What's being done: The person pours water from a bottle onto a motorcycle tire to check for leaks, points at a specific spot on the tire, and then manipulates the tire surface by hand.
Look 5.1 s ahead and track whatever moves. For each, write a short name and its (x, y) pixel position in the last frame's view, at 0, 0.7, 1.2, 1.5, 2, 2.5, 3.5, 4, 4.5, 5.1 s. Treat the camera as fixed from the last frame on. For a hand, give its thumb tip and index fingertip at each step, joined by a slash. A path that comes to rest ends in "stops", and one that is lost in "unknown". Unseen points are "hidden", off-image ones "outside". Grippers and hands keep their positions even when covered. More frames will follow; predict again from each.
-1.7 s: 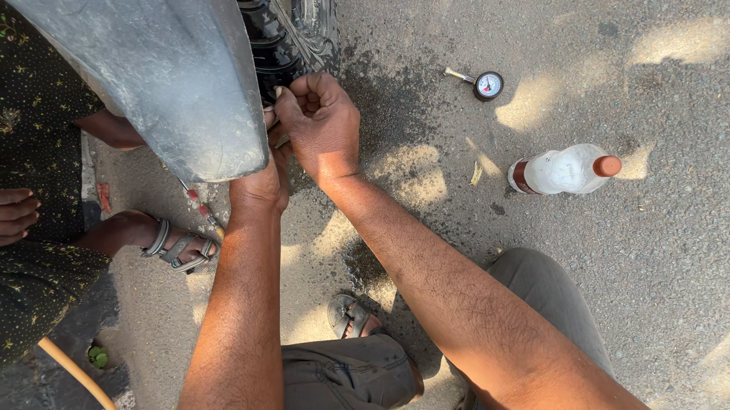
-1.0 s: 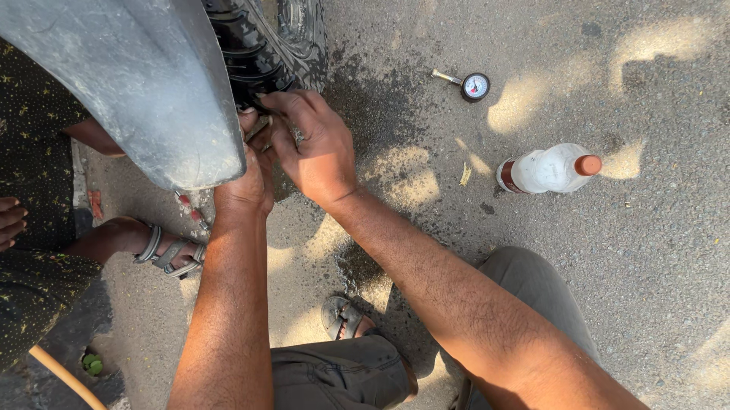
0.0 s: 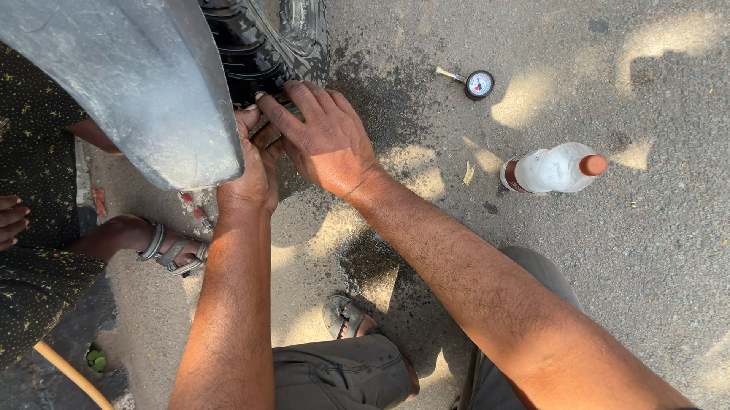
motorcycle rear wheel with black tire: (265, 48) (263, 45) (264, 47) (263, 46) (260, 44) (259, 36) (250, 17) outside stops
left hand: (248, 111)/(254, 110) (247, 110)/(249, 105) (240, 110)/(247, 107) (237, 110)/(249, 107) (243, 111)/(244, 107) (255, 102)/(230, 103) (280, 126)/(246, 106) (311, 132)/(346, 158) (367, 172)/(349, 169) (295, 193)/(245, 153)
right hand: (280, 139)/(264, 93) (285, 141)/(263, 96) (295, 134)/(256, 99) (303, 129)/(256, 97) (297, 134)/(262, 93) (342, 203)/(343, 184) (446, 252)/(449, 243) (452, 245)/(457, 238) (461, 252)/(468, 244) (433, 243)/(431, 228)

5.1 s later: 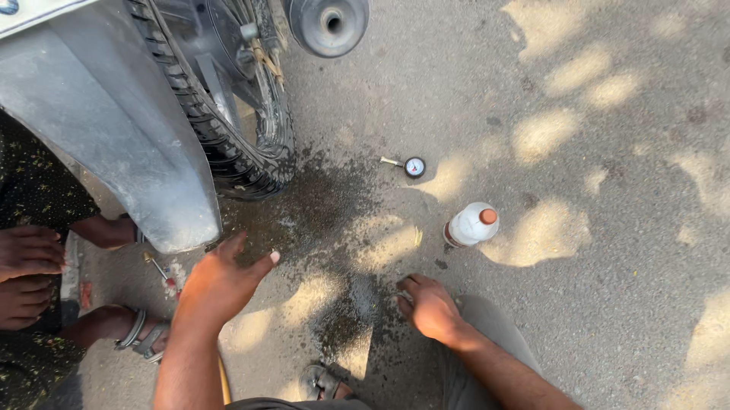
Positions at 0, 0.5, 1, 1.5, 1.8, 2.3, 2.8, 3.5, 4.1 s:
clear plastic bottle with orange cap: (470, 224) (470, 224) (470, 224) (470, 224) (466, 234) (434, 239) (421, 251) (418, 253) (413, 257)
left hand: (278, 258)/(240, 231) (268, 237)/(237, 243) (272, 229)/(250, 238) (270, 226)/(235, 218) (274, 224)/(261, 226) (277, 226)/(254, 229) (273, 226)/(258, 232) (299, 256)/(243, 209) (332, 286)/(314, 251)
right hand: (400, 297)/(398, 285) (335, 86)/(331, 10) (422, 308)/(412, 293) (469, 250)/(508, 232) (464, 213)/(476, 198) (442, 209)/(441, 186) (410, 249)/(419, 232) (417, 244)/(419, 235) (409, 244)/(412, 238)

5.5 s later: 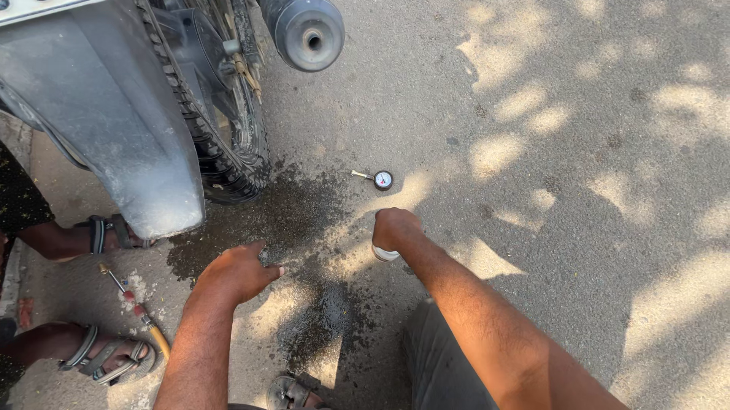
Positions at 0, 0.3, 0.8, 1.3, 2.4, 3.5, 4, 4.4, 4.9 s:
motorcycle rear wheel with black tire: (214, 105) (214, 105) (214, 105) (214, 105) (214, 105) (214, 105) (214, 105) (212, 89) (211, 56)
left hand: (281, 271)/(259, 242) (282, 270)/(260, 241) (279, 270)/(250, 232) (257, 241)/(200, 219) (285, 266)/(258, 237) (255, 233)/(199, 203) (253, 234)/(200, 203) (232, 217)/(207, 221) (233, 211)/(215, 225)
right hand: (387, 238)/(385, 227) (370, 243)/(372, 238) (383, 238)/(385, 227) (383, 238)/(385, 229) (382, 237)/(384, 231) (380, 239)/(383, 230) (378, 242)/(381, 234) stops

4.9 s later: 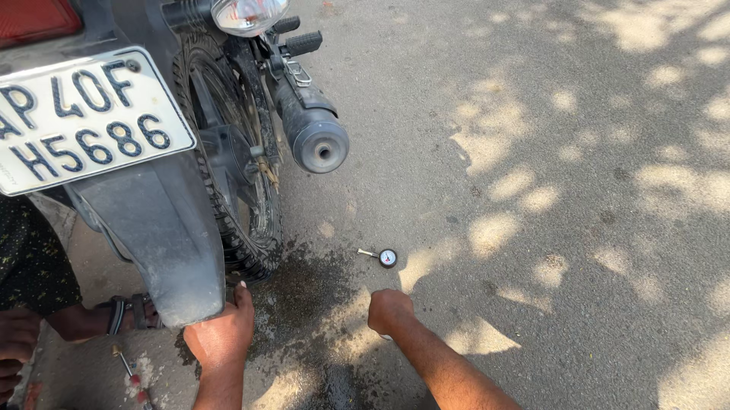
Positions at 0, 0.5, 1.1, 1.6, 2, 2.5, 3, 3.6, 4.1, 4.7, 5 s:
motorcycle rear wheel with black tire: (234, 165) (240, 166) (238, 168) (233, 167) (233, 176) (232, 177) stops
left hand: (241, 288)/(223, 302) (244, 291)/(217, 290) (253, 297)/(215, 276) (250, 297)/(220, 273) (256, 305)/(216, 260) (261, 314)/(223, 266) (251, 301)/(214, 256) (242, 290)/(207, 288) (241, 274)/(195, 273) (229, 274)/(201, 269) (227, 275)/(202, 270)

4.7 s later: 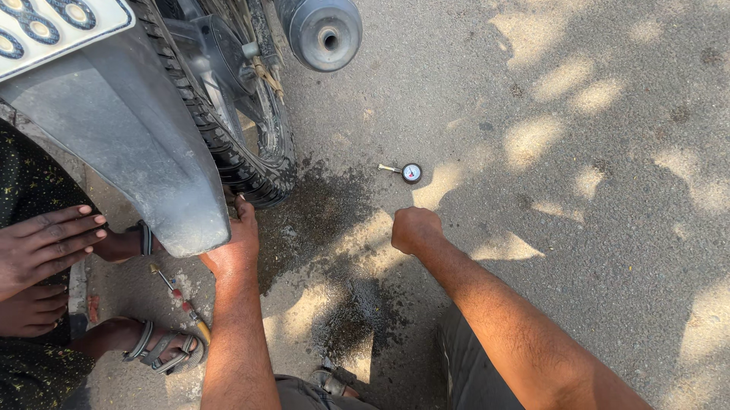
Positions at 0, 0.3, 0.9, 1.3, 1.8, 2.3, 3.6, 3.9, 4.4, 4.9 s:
motorcycle rear wheel with black tire: (226, 100) (230, 100) (230, 99) (229, 99) (227, 103) (229, 103) (229, 109) (231, 108) (232, 108) (233, 117)
left hand: (241, 200)/(212, 196) (241, 201)/(214, 196) (241, 200)/(210, 198) (261, 203)/(208, 201) (252, 200)/(211, 200) (247, 203)/(233, 213) (289, 208)/(253, 201) (254, 197)/(251, 206) (249, 198)/(247, 201) (276, 205)/(278, 211)

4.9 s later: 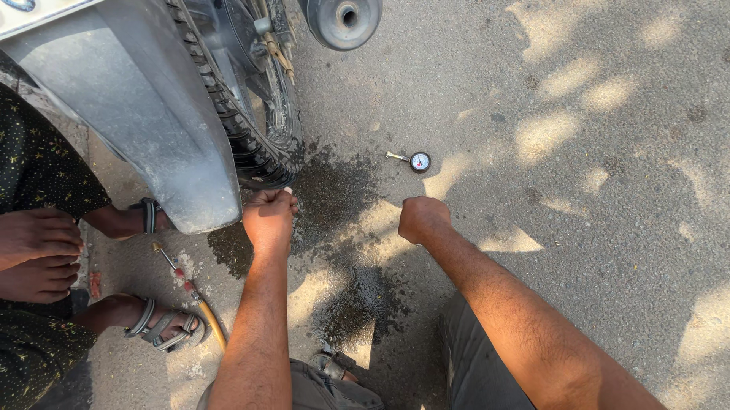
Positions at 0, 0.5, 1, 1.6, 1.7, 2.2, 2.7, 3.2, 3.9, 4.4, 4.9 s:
left hand: (284, 189)/(285, 195) (338, 240)/(328, 230) (328, 237)/(311, 213) (315, 247)/(298, 218) (313, 263)/(296, 230) (301, 388)/(311, 360) outside/(301, 387) (306, 398)/(310, 371) (272, 236)/(257, 185) (264, 224)/(256, 180) (282, 234)/(246, 188)
right hand: (415, 227)/(416, 219) (410, 224)/(411, 216) (427, 204)/(426, 196) (476, 282)/(486, 256) (463, 309)/(473, 279) (482, 354)/(487, 316) (468, 345)/(473, 309) (460, 347)/(462, 311) (366, 398)/(363, 374) (381, 387)/(380, 361) (428, 347)/(430, 320)

